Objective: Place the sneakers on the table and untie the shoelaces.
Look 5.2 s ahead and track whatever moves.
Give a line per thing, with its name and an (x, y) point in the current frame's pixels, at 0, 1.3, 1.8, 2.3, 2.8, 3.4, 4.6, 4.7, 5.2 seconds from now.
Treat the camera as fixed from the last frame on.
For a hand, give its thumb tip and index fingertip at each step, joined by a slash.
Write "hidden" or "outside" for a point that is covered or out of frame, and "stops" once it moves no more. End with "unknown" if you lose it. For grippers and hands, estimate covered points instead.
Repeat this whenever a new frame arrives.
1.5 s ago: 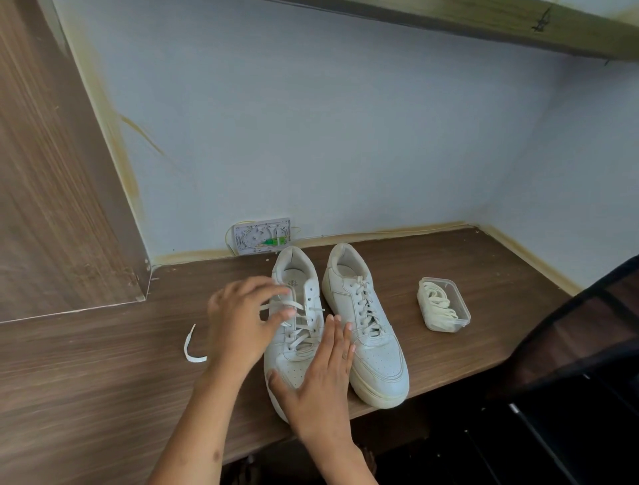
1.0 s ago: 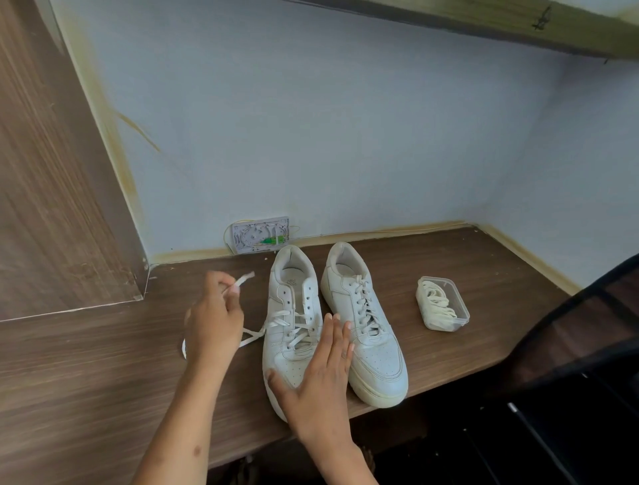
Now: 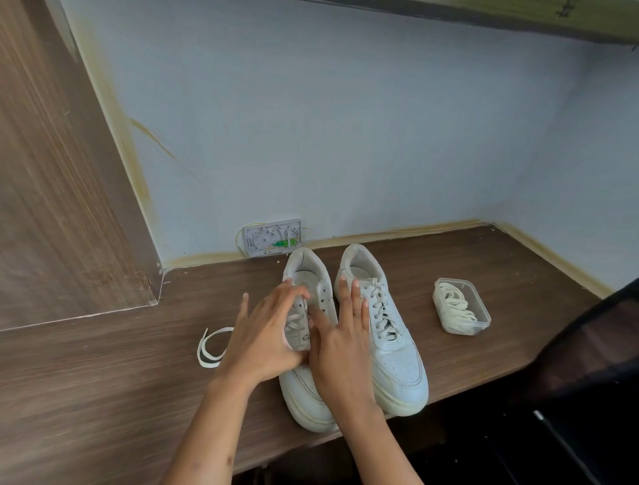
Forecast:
white shoelace: (296, 325) (316, 317) (322, 315) (303, 326) (336, 326) (308, 336) (307, 336) (312, 333) (312, 334)
left hand: (313, 352)/(311, 295) (333, 364)/(311, 287) (332, 363)/(311, 288) (315, 358)/(311, 289) (331, 364)/(309, 287) (326, 367)/(310, 286) stops
right hand: (319, 321)/(309, 301) (343, 294)/(337, 280) (378, 296)/(369, 295) (311, 316)/(307, 319) (421, 291)/(414, 291) (318, 326)/(313, 327) (312, 325)/(307, 327) (329, 321)/(318, 319) (316, 323)/(308, 320)

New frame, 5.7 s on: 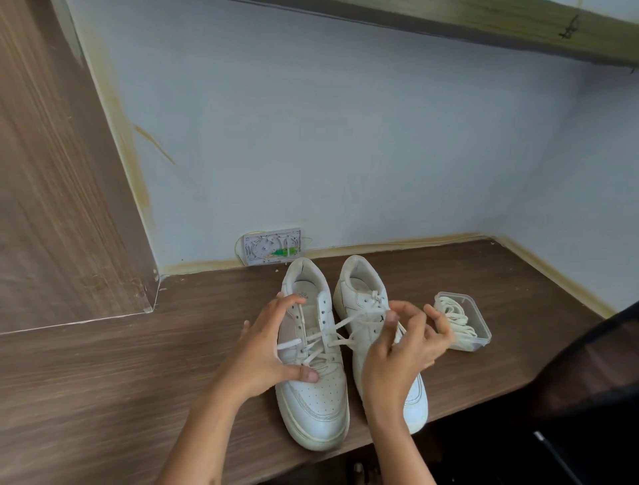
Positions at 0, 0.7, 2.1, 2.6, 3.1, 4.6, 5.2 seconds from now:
white shoelace: (327, 335) (339, 345) (335, 342) (316, 344) (330, 346) (317, 347) (304, 339)
left hand: (326, 381)/(309, 297) (324, 382)/(309, 300) (320, 352)/(316, 346) (269, 327)/(257, 341) (318, 324)/(307, 323) (310, 329)/(295, 329) (251, 341)/(249, 336)
right hand: (389, 315)/(388, 309) (395, 318)/(389, 313) (279, 384)/(331, 340) (284, 387)/(331, 342) (284, 386)/(334, 342) (285, 384)/(335, 342) (277, 395)/(335, 330)

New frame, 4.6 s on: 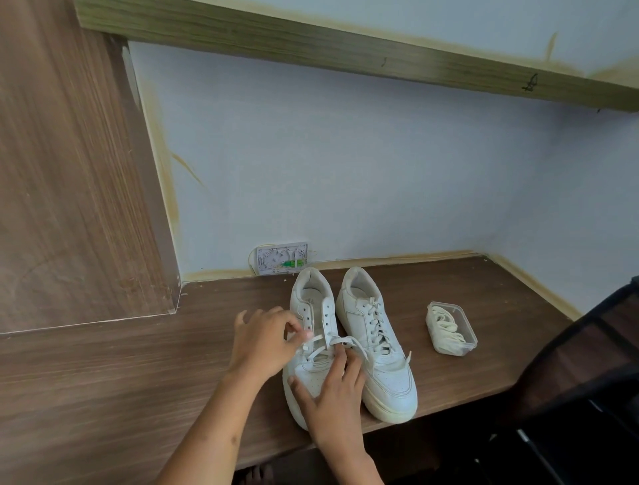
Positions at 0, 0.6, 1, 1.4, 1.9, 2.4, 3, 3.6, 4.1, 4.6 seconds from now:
white sneaker: (313, 347) (308, 342) (305, 343) (296, 337) (300, 345) (300, 343) (305, 343) (297, 340) (298, 340) (286, 331)
white shoelace: (321, 343) (310, 338) (320, 331) (298, 347) (309, 345) (311, 343) (317, 343) (306, 343) (310, 339) (296, 344)
left hand: (315, 327)/(302, 328) (263, 338)/(262, 334) (311, 324)/(312, 321) (234, 361)/(225, 346) (303, 340)/(305, 336) (301, 340)/(301, 338) (314, 335)/(310, 328) (279, 318)/(278, 323) (300, 322)/(298, 323) (301, 325)/(293, 322)
right hand: (293, 373)/(337, 340) (286, 382)/(337, 330) (297, 375)/(327, 323) (297, 371)/(332, 323) (326, 343)/(326, 324) (298, 369)/(319, 353) (291, 386)/(321, 347) (289, 385)/(329, 345) (293, 381)/(326, 337) (300, 361)/(325, 322)

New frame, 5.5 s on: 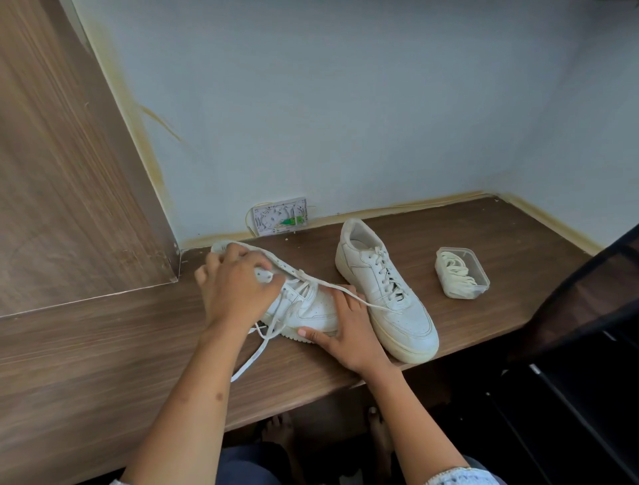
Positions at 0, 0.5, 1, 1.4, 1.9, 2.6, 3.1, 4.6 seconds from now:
white sneaker: (285, 293) (293, 296) (288, 293) (277, 292) (289, 291) (278, 292) (276, 303) (291, 298)
white shoelace: (287, 302) (310, 290) (296, 296) (266, 317) (292, 294) (242, 334) (236, 353) (215, 300)
left hand: (278, 273)/(271, 271) (298, 279)/(295, 277) (289, 277)/(290, 278) (256, 271)/(254, 258) (282, 273)/(284, 271) (215, 285)/(203, 259) (283, 333)/(281, 263) (303, 336)/(293, 258)
right hand: (300, 326)/(322, 283) (318, 284)/(313, 275) (286, 333)/(314, 286) (291, 329)/(315, 283) (288, 332)/(315, 284) (284, 333)/(310, 288) (282, 307)/(280, 296) (301, 287)/(297, 280)

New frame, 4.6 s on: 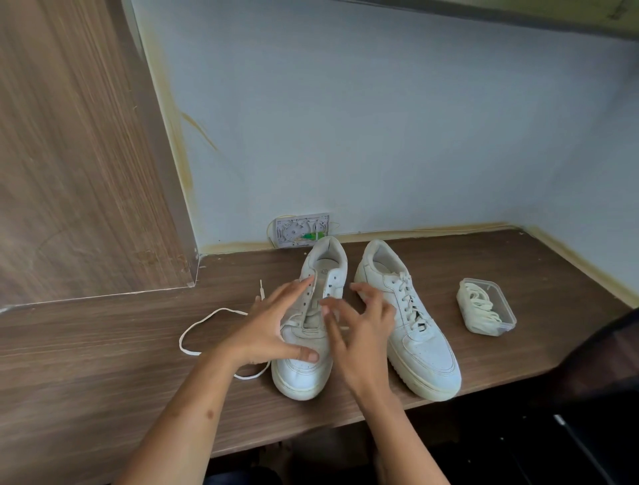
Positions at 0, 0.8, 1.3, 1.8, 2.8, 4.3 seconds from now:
white sneaker: (310, 318) (315, 318) (316, 318) (316, 317) (315, 311) (316, 306)
white shoelace: (235, 312) (326, 326) (311, 313) (342, 334) (343, 318) (384, 302)
left hand: (321, 359)/(316, 276) (325, 361)/(323, 284) (328, 363)/(323, 284) (331, 358)/(325, 284) (342, 328)/(315, 275) (332, 328)/(314, 270)
right hand: (323, 308)/(319, 300) (390, 294)/(397, 286) (351, 303)/(346, 297) (389, 287)/(411, 283) (360, 316)/(360, 303) (420, 307)/(420, 291)

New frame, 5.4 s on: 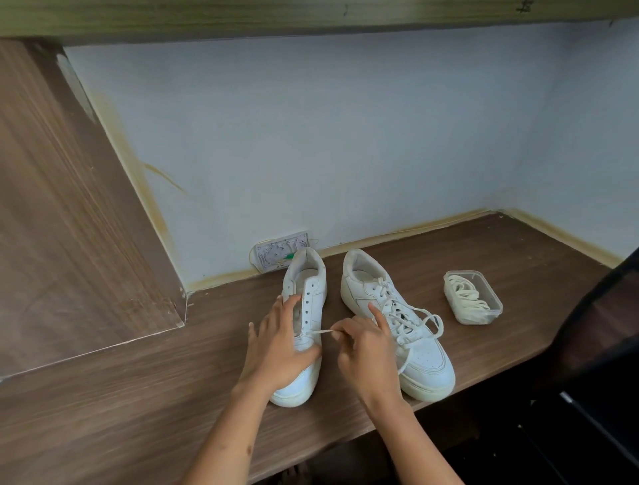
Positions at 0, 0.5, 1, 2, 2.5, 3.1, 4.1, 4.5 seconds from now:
white shoelace: (404, 325) (397, 334) (397, 334) (398, 335) (402, 335) (412, 330) (379, 331) (369, 336)
left hand: (323, 345)/(298, 291) (317, 344)/(298, 289) (325, 341)/(280, 281) (286, 335)/(289, 333) (305, 338)/(290, 335) (325, 296)/(330, 297) (315, 283)/(326, 285) (329, 281)/(325, 268)
right hand: (342, 334)/(332, 336) (311, 336)/(309, 339) (325, 337)/(310, 332) (320, 333)/(314, 331) (330, 334)/(326, 330) (327, 312)/(325, 309) (437, 307)/(429, 308) (382, 290)/(389, 275)

